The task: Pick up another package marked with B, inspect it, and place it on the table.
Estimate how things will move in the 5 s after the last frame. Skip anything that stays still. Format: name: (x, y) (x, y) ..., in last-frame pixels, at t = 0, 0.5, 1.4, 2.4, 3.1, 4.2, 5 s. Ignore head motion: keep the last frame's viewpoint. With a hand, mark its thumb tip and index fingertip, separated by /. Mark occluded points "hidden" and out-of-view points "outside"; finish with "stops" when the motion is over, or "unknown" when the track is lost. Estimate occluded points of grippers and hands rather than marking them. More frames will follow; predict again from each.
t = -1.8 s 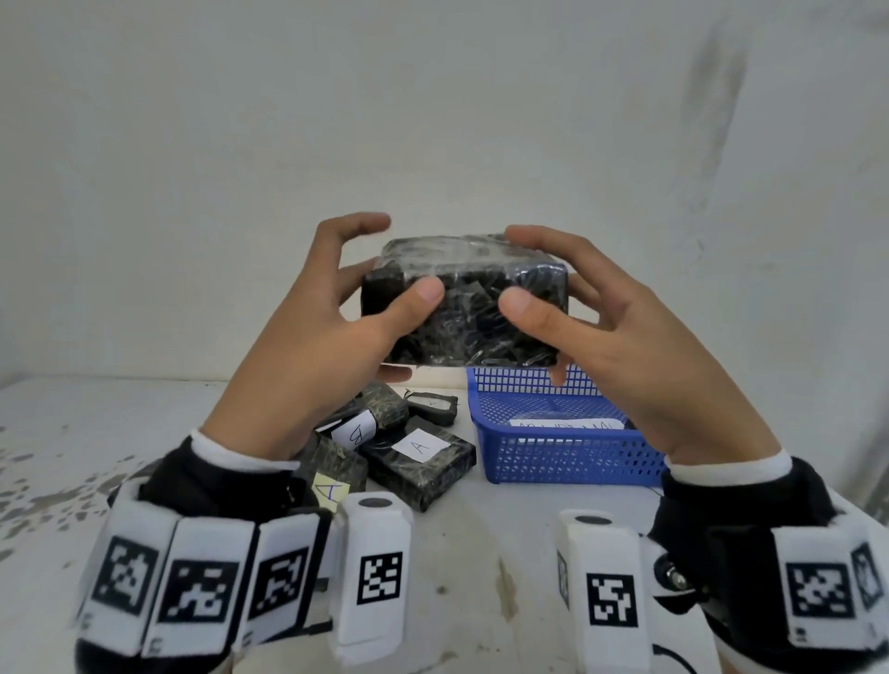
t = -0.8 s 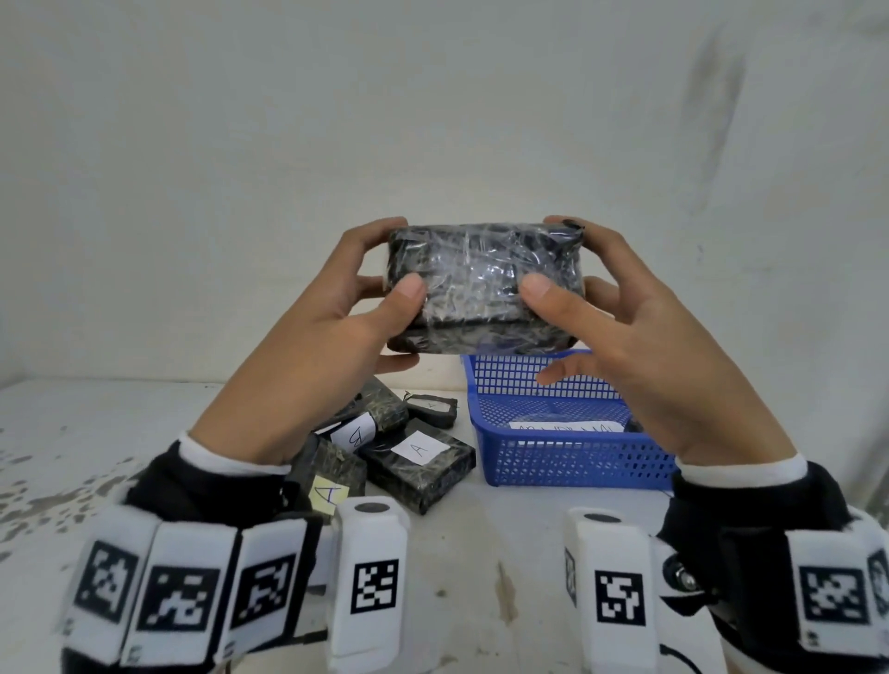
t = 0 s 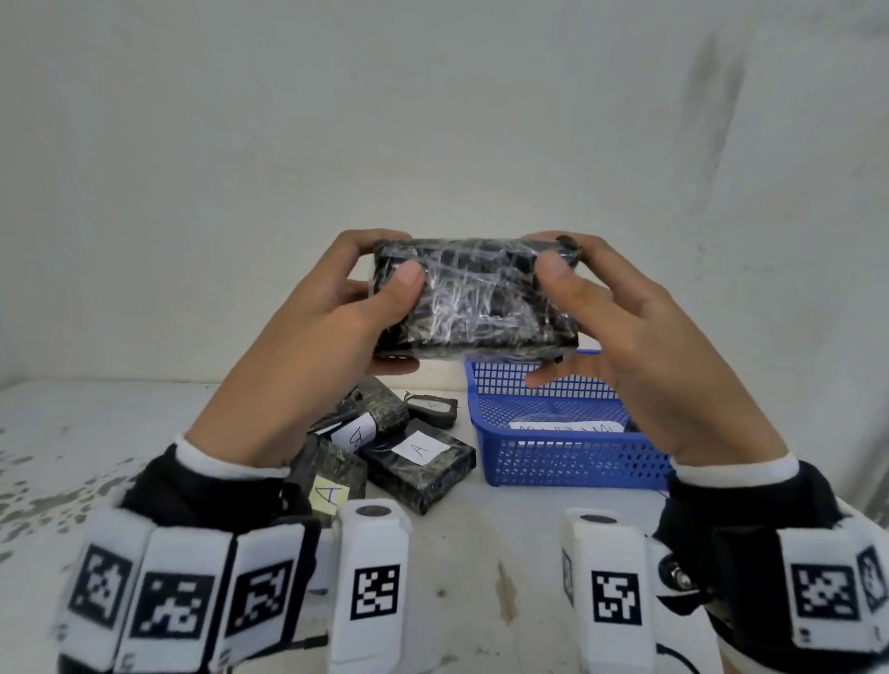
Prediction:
black wrapped package with white B label: (476, 297) (480, 307) (484, 287) (476, 284) (474, 272) (479, 309) (465, 306)
left hand: (423, 266)/(430, 250) (463, 265)/(433, 243) (484, 283)/(433, 220) (464, 272)/(419, 202) (459, 276)/(402, 193) (453, 251)/(428, 212) (484, 320)/(433, 227)
right hand: (548, 269)/(514, 257) (506, 297)/(510, 263) (507, 302)/(521, 237) (513, 293)/(519, 224) (522, 282)/(541, 197) (517, 310)/(532, 293) (509, 292)/(488, 214)

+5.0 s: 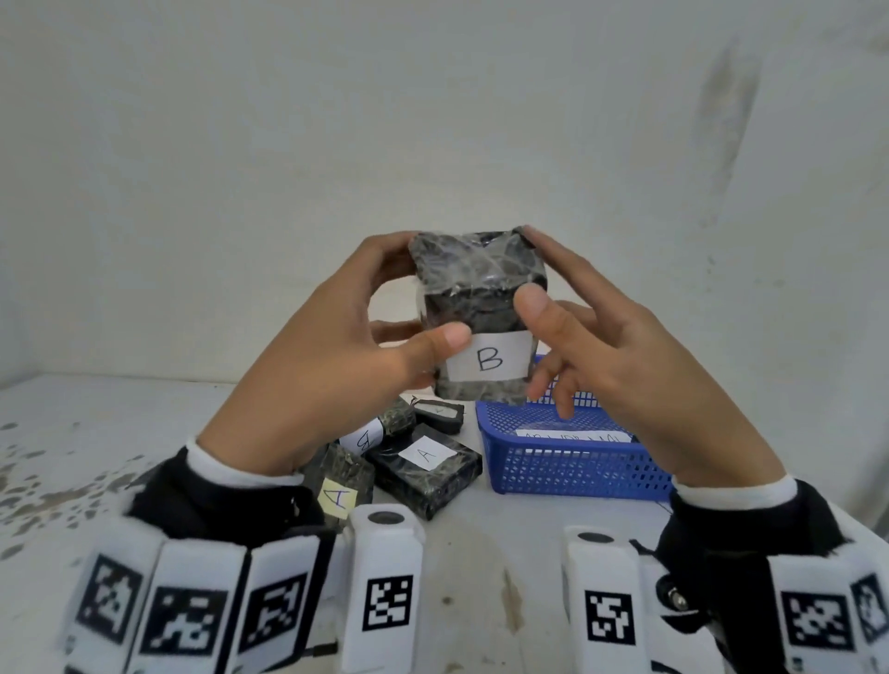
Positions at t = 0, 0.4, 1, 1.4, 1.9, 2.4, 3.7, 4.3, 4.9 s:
left hand: (502, 329)/(452, 235) (480, 307)/(465, 234) (492, 308)/(477, 239) (496, 298)/(472, 250) (480, 289)/(460, 251) (471, 279)/(414, 247) (473, 282)/(467, 211) (492, 302)/(469, 217) (501, 290)/(483, 224)
right hand: (529, 302)/(506, 224) (501, 313)/(511, 224) (512, 313)/(508, 255) (513, 303)/(487, 260) (495, 323)/(484, 249) (501, 312)/(510, 232) (516, 298)/(515, 242) (527, 297)/(511, 232) (529, 302)/(509, 246)

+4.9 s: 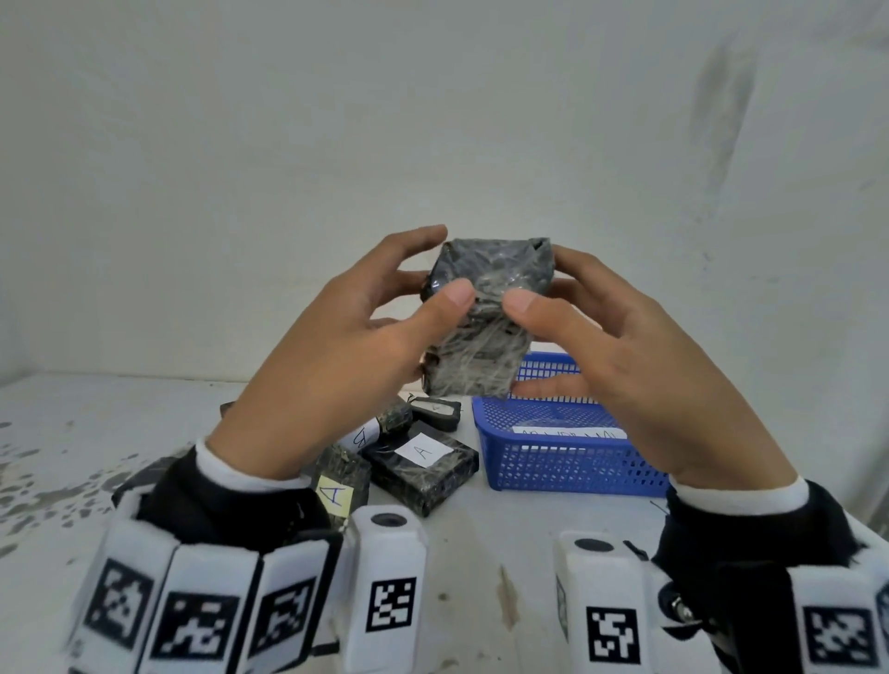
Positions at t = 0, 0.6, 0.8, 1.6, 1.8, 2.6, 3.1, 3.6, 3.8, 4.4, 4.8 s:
black wrapped package with white B label: (485, 314) (485, 308) (482, 312) (492, 283) (488, 308) (497, 329) (490, 329) (485, 265) (486, 279) (575, 342) (661, 457)
left hand: (493, 284)/(476, 219) (473, 288)/(472, 268) (478, 242)/(468, 269) (505, 295)/(449, 197) (487, 277)/(445, 185) (503, 255)/(457, 224) (498, 255)/(472, 219) (447, 236)/(411, 257) (470, 254)/(400, 190) (527, 298)/(514, 290) (571, 387)/(535, 391)
right hand: (522, 297)/(503, 242) (502, 301)/(513, 253) (496, 307)/(514, 255) (513, 295)/(555, 168) (495, 299)/(548, 157) (510, 302)/(534, 208) (503, 293)/(502, 205) (556, 302)/(536, 244) (518, 335)/(531, 248) (604, 344)/(568, 275) (670, 421)/(660, 444)

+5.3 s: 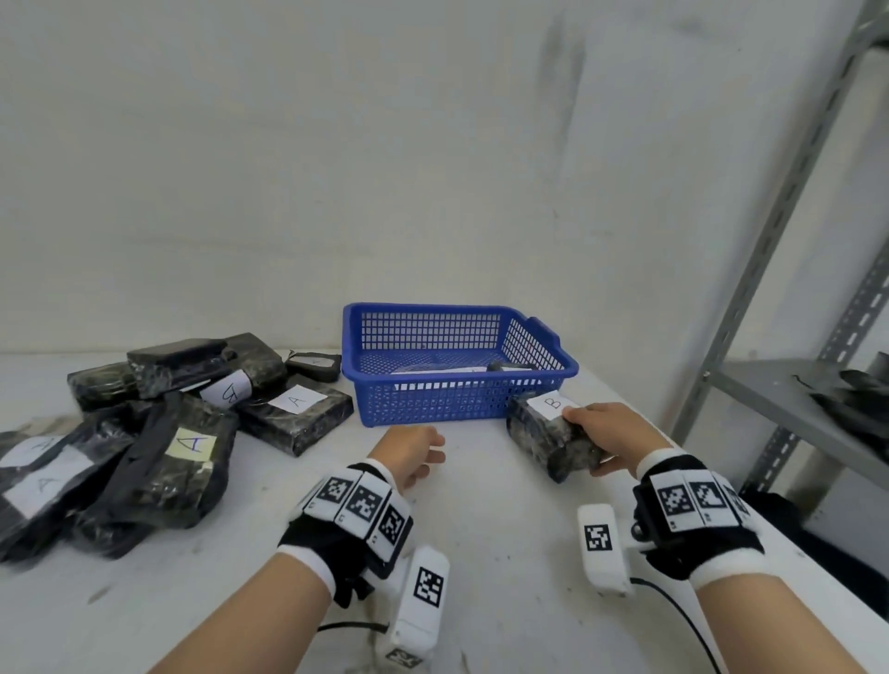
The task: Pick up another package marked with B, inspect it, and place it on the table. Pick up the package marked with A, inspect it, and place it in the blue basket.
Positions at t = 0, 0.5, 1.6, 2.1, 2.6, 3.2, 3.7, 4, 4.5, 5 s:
black wrapped package with yellow A label: (174, 456) (174, 456) (157, 447) (239, 317) (272, 270) (272, 282) (271, 277) (266, 275) (262, 279) (264, 284)
left hand: (429, 425)/(441, 438) (440, 449)/(446, 464) (226, 491)/(153, 404) (245, 386)/(254, 299) (268, 293)/(252, 225) (272, 292)/(268, 256) (300, 295)/(275, 242) (293, 302)/(268, 240) (238, 252)/(264, 249) (282, 261)/(269, 244)
right hand: (565, 411)/(569, 426) (579, 418)/(585, 430) (304, 456)/(313, 459) (313, 317)/(320, 277) (355, 290)/(364, 233) (345, 294)/(352, 245) (303, 292)/(337, 224) (326, 279)/(338, 219) (343, 253)/(332, 230) (318, 271)/(331, 243)

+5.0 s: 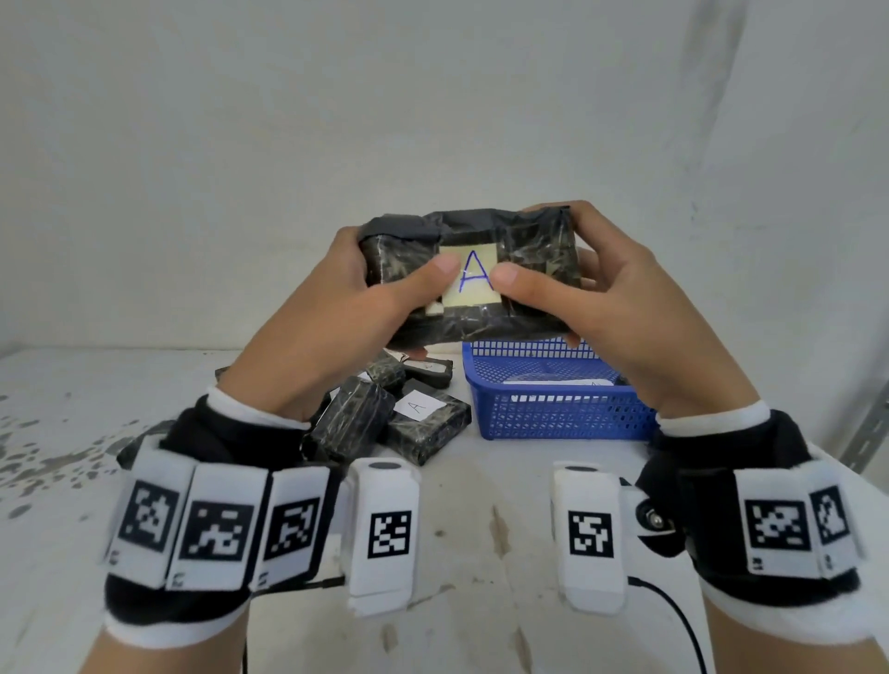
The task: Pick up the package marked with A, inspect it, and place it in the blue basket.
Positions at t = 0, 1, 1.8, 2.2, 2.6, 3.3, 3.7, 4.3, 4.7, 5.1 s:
black wrapped package with yellow A label: (471, 275) (445, 262) (461, 270) (464, 272) (465, 278) (459, 255) (467, 249) (453, 255) (450, 265) (460, 265)
left hand: (459, 253)/(429, 239) (411, 211)/(402, 211) (438, 237)/(427, 227) (452, 237)/(425, 224) (451, 250)/(415, 239) (418, 245)/(396, 214) (442, 254)/(389, 194) (406, 243)/(382, 206) (406, 226)/(393, 227) (439, 233)/(409, 225)
right hand: (499, 265)/(506, 234) (520, 228)/(514, 219) (508, 236)/(500, 233) (485, 252)/(480, 240) (520, 219)/(509, 177) (499, 260)/(517, 184) (479, 267)/(517, 184) (519, 240)/(506, 200) (508, 242)/(499, 187) (491, 248)/(501, 207)

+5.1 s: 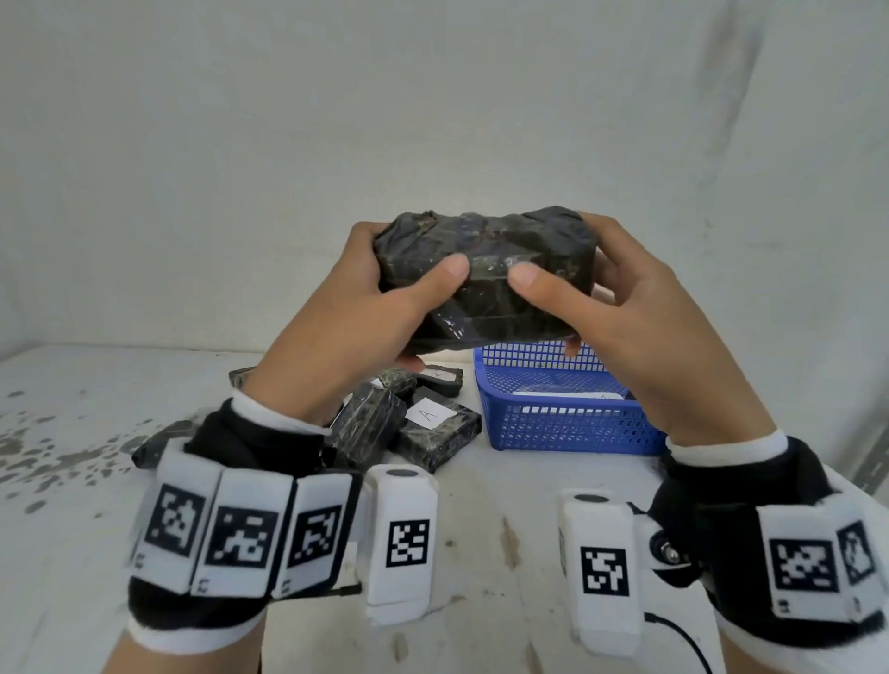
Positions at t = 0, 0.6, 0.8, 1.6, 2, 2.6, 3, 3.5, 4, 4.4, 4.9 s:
black wrapped package with yellow A label: (485, 278) (491, 271) (490, 269) (497, 277) (501, 273) (484, 261) (476, 260) (484, 264) (483, 277) (494, 269) (479, 264)
left hand: (466, 246)/(435, 237) (449, 229)/(441, 235) (437, 223)/(438, 228) (477, 247)/(445, 236) (470, 229)/(453, 249) (464, 267)/(424, 209) (463, 260)/(432, 196) (478, 259)/(427, 200) (439, 213)/(438, 248) (447, 231)/(432, 229) (442, 227)/(417, 225)
right hand: (518, 263)/(526, 221) (555, 238)/(530, 223) (565, 234)/(530, 226) (522, 267)/(526, 248) (530, 249)/(533, 194) (522, 261)/(555, 183) (504, 272)/(534, 211) (501, 266)/(532, 220) (543, 229)/(528, 232) (539, 232)/(559, 176) (539, 231)/(529, 222)

